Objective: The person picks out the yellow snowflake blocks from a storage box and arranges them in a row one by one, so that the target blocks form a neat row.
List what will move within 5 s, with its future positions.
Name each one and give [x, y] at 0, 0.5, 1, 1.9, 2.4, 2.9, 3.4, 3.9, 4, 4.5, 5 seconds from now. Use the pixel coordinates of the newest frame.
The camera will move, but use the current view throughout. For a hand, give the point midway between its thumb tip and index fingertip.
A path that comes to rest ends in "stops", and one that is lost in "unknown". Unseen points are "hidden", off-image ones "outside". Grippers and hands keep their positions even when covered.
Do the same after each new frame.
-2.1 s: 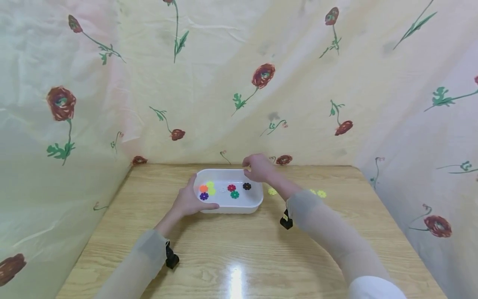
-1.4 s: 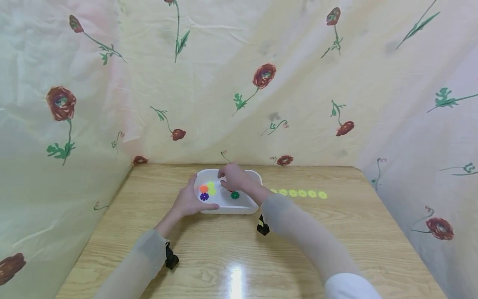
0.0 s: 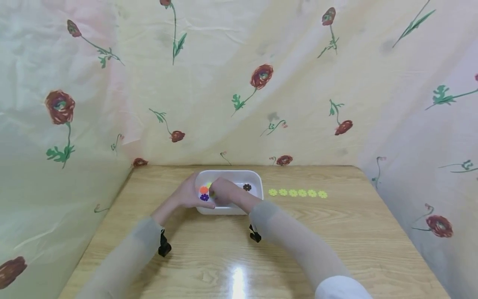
yellow snowflake block: [212, 193] [212, 193] [217, 189] [264, 160] [284, 161] [305, 165] [317, 171] [323, 176] [325, 178] [328, 186] [330, 190]
right hand: [220, 199] [221, 198] [224, 192] [269, 163] [290, 164] [310, 167] [323, 172] [330, 177] [332, 178] [335, 187] [336, 191]

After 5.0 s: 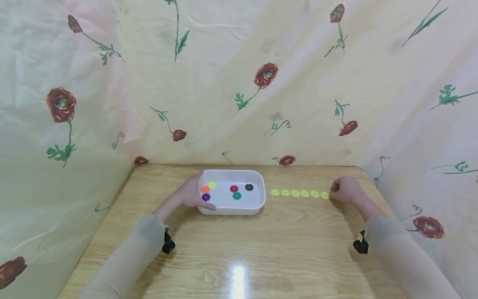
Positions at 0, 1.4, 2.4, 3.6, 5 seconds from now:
right hand: [340, 194] [301, 164] [255, 160] [222, 176] [221, 189]

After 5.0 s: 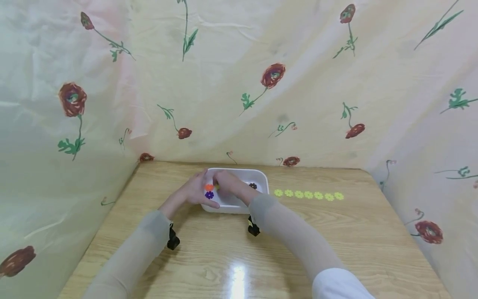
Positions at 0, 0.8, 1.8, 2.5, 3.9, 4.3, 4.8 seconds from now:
yellow snowflake block: [217, 185] [230, 174] [269, 164] [289, 169] [318, 176] [324, 178] [332, 181]
right hand: [225, 188] [235, 177] [275, 167] [295, 171] [323, 177] [330, 179] [337, 182]

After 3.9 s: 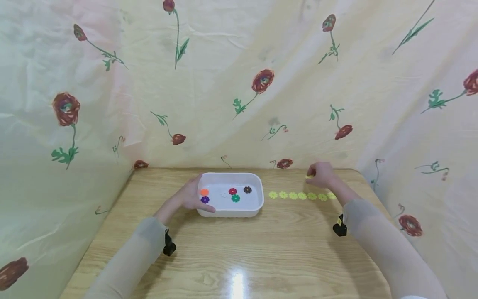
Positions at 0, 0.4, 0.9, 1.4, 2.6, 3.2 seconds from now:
yellow snowflake block: [310, 177] [316, 179] [324, 181] [329, 185] [337, 193] [339, 195]
right hand: [316, 178] [322, 180] [329, 182] [336, 186] [344, 196] [346, 196]

